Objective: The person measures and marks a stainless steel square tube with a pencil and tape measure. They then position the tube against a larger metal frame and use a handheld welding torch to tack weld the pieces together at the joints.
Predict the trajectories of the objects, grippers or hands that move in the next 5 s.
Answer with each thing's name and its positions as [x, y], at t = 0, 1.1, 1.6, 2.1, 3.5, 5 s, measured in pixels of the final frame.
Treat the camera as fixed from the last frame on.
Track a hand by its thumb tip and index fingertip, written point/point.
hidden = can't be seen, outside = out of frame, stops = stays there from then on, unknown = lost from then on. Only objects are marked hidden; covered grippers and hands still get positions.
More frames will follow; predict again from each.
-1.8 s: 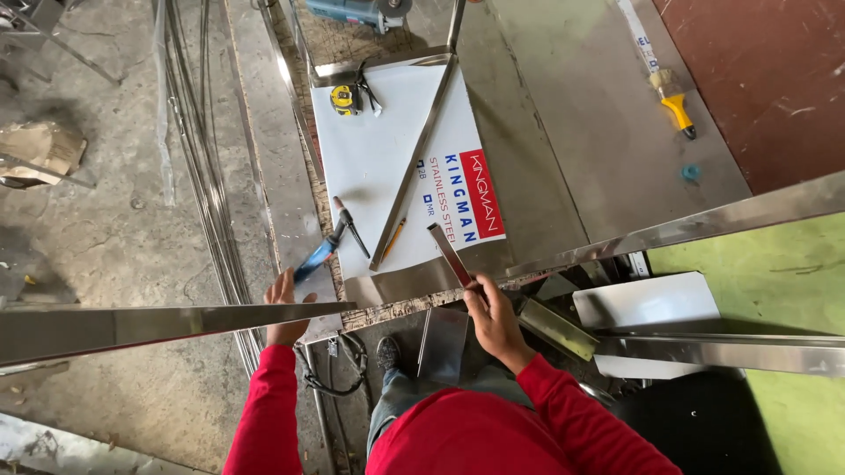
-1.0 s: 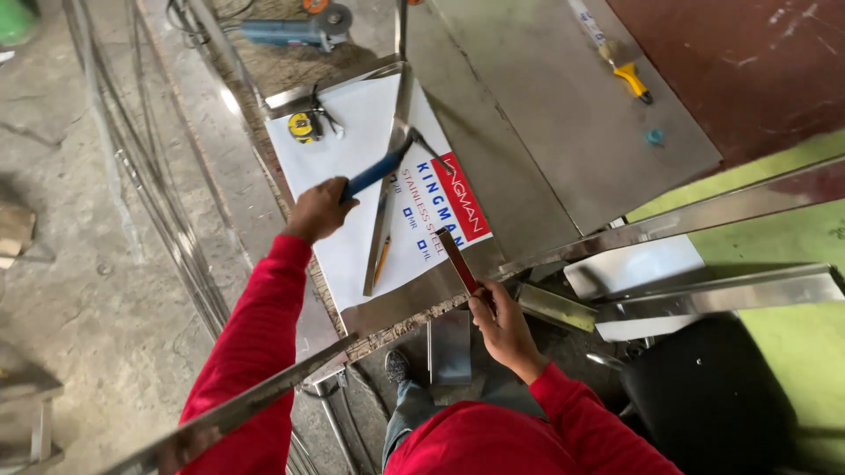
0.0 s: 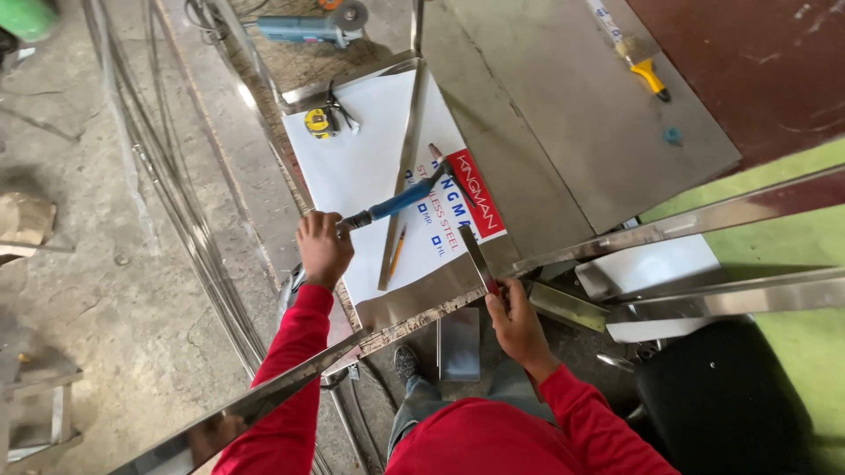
stainless steel square tube: [483, 268] [482, 280] [462, 288] [467, 275] [422, 269] [412, 278]
stainless steel square tube: [349, 78] [349, 78] [349, 78] [358, 72] [309, 237] [347, 265]
left hand: [343, 224]/[338, 220] [365, 255]/[358, 238] [321, 180]/[306, 157] [297, 126]/[299, 89] [290, 288]/[296, 278] [312, 307]/[319, 285]
right hand: [491, 296]/[490, 286] [488, 301]/[493, 294] [460, 308]/[467, 299] [462, 293]/[468, 285] [425, 286]/[425, 276] [413, 289]/[412, 277]

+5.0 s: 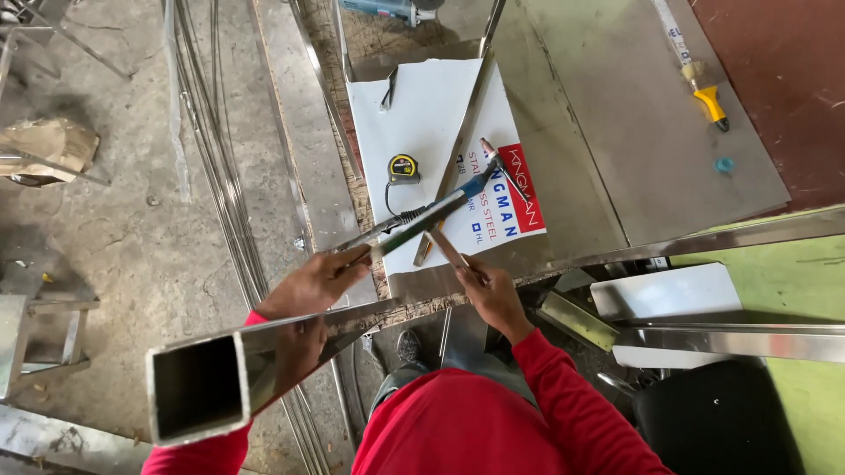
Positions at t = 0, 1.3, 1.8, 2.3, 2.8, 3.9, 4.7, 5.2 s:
blue-handled TIG welding torch: [465, 191] [465, 191] [465, 191] [465, 191] [465, 191] [384, 183] [276, 412] [328, 366]
stainless steel square tube: [458, 260] [604, 381] [604, 367] [619, 339] [684, 364] [604, 378] [550, 298] [546, 287]
stainless steel square tube: [400, 236] [400, 132] stops
left hand: [367, 268]/[373, 249] [276, 238]/[263, 229] [481, 365]/[469, 344] [534, 350]/[535, 348] [504, 286]/[494, 290] [380, 212]/[356, 199] [324, 392]/[328, 392] [381, 361]/[382, 359]
right hand: [459, 270]/[456, 260] [587, 359]/[591, 357] [558, 370]/[569, 365] [590, 384]/[596, 381] [621, 358]/[606, 352] [505, 368]/[512, 355] [466, 313]/[480, 298] [455, 304]/[468, 282]

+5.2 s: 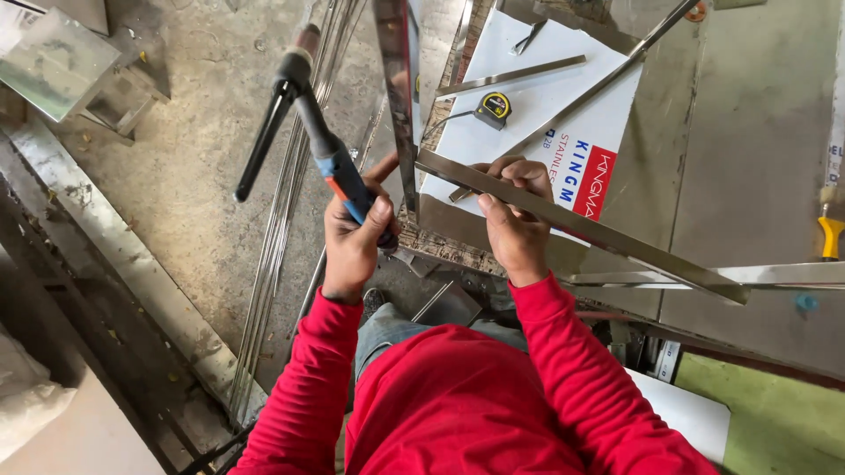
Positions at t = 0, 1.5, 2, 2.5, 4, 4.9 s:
blue-handled TIG welding torch: [335, 161] [336, 146] [340, 144] [343, 143] [357, 145] [322, 200]
stainless steel square tube: [581, 227] [565, 204] [573, 208] [574, 208] [576, 188] [549, 213]
left hand: [383, 194]/[384, 198] [391, 174]/[388, 176] [404, 162]/[397, 164] [405, 163]/[400, 165] [412, 168]/[406, 174] [392, 200]/[382, 201]
right hand: [481, 195]/[507, 182] [436, 177]/[450, 161] [427, 166]/[445, 155] [416, 162]/[435, 147] [423, 156]/[429, 148] [421, 183]/[418, 172]

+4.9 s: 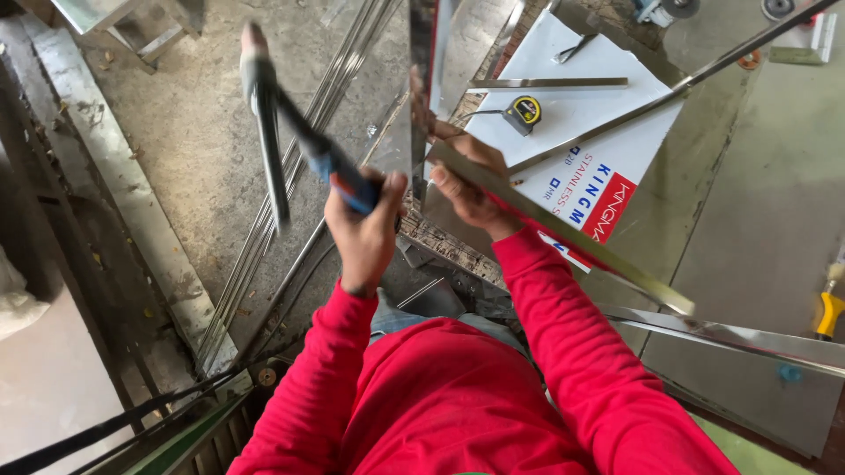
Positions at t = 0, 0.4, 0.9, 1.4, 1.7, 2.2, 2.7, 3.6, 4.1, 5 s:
blue-handled TIG welding torch: [330, 165] [479, 237] [510, 265] [347, 249] [336, 175] [350, 170] [353, 173] [288, 204] [246, 210] [342, 219]
stainless steel square tube: [561, 230] [549, 246] [542, 247] [572, 246] [579, 240] [600, 231] [594, 232] stops
left hand: [401, 181]/[391, 180] [503, 269]/[491, 251] [530, 285]/[531, 226] [416, 261]/[409, 228] [393, 197]/[378, 143] [409, 193]/[392, 142] [410, 191]/[392, 141] [302, 233]/[291, 200] [263, 237]/[203, 204] [340, 258]/[307, 213]
right hand: [436, 170]/[436, 157] [410, 191]/[420, 175] [457, 213]/[467, 143] [453, 165]/[449, 151] [443, 162]/[455, 159] [437, 156]/[453, 158] [436, 155]/[449, 151] [442, 156]/[461, 156] [430, 154]/[451, 154] [430, 160]/[449, 158]

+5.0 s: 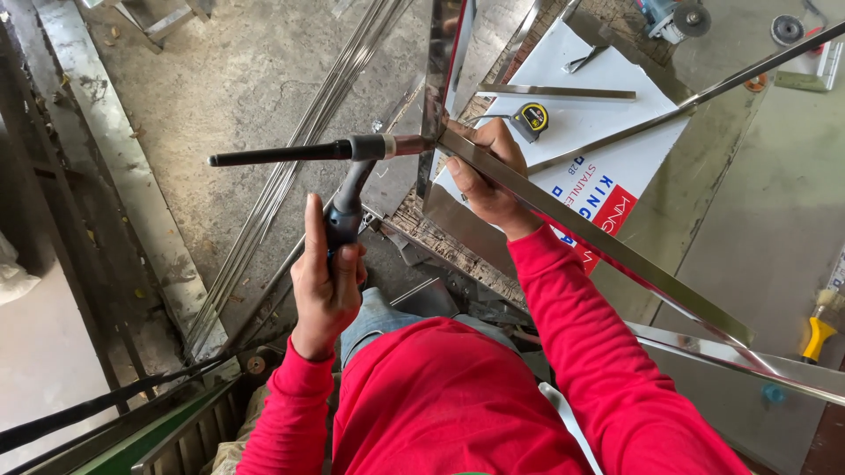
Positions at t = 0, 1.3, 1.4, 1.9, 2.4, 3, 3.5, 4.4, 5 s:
left hand: [341, 250]/[311, 203] [355, 252]/[320, 210] [354, 251]/[319, 209] [355, 254]/[320, 212] [357, 254]/[321, 211] [356, 255]/[318, 211] [356, 255]/[319, 211] [360, 248]/[321, 204] [348, 257]/[312, 214]
right hand: [439, 157]/[457, 156] [451, 154]/[467, 154] [452, 153]/[466, 152] [450, 154]/[466, 155] [450, 154]/[466, 155] [450, 155]/[469, 157] [457, 156]/[474, 156] [485, 132]/[483, 154] [447, 155]/[467, 155]

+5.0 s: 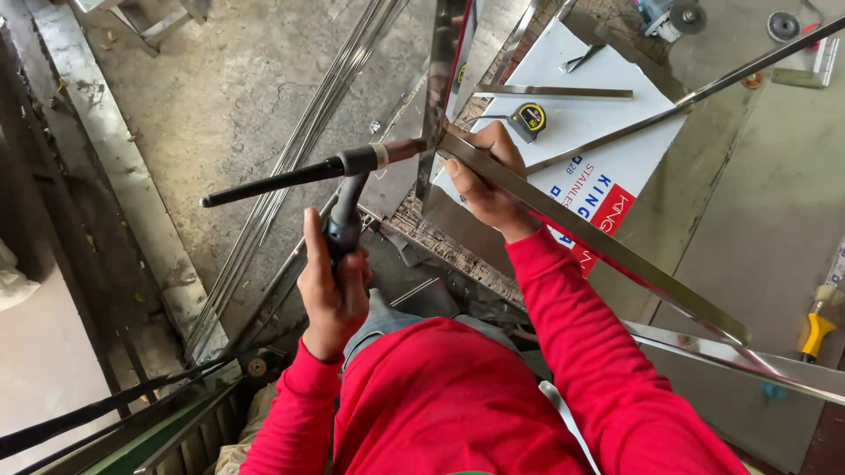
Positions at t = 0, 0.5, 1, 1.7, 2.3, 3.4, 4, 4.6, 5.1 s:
blue-handled TIG welding torch: [343, 224] [351, 227] [353, 227] [352, 225] [312, 217] [256, 163] [362, 150] [405, 153] [389, 137]
stainless steel square tube: [594, 236] [593, 237] [595, 237] [595, 236] [594, 236] [581, 224] stops
left hand: [348, 261]/[311, 219] [352, 260]/[319, 218] [355, 258]/[322, 216] [353, 258]/[316, 216] [322, 246]/[311, 208] [273, 175]/[284, 177] [389, 175]/[396, 166] [426, 182]/[433, 171] [414, 165]/[418, 156]
right hand: [445, 158]/[465, 158] [452, 158]/[467, 155] [451, 158]/[466, 155] [451, 158]/[466, 159] [450, 166]/[463, 153] [528, 262]/[530, 253] [545, 298]/[572, 323] [554, 290]/[574, 293] [538, 288]/[560, 289]

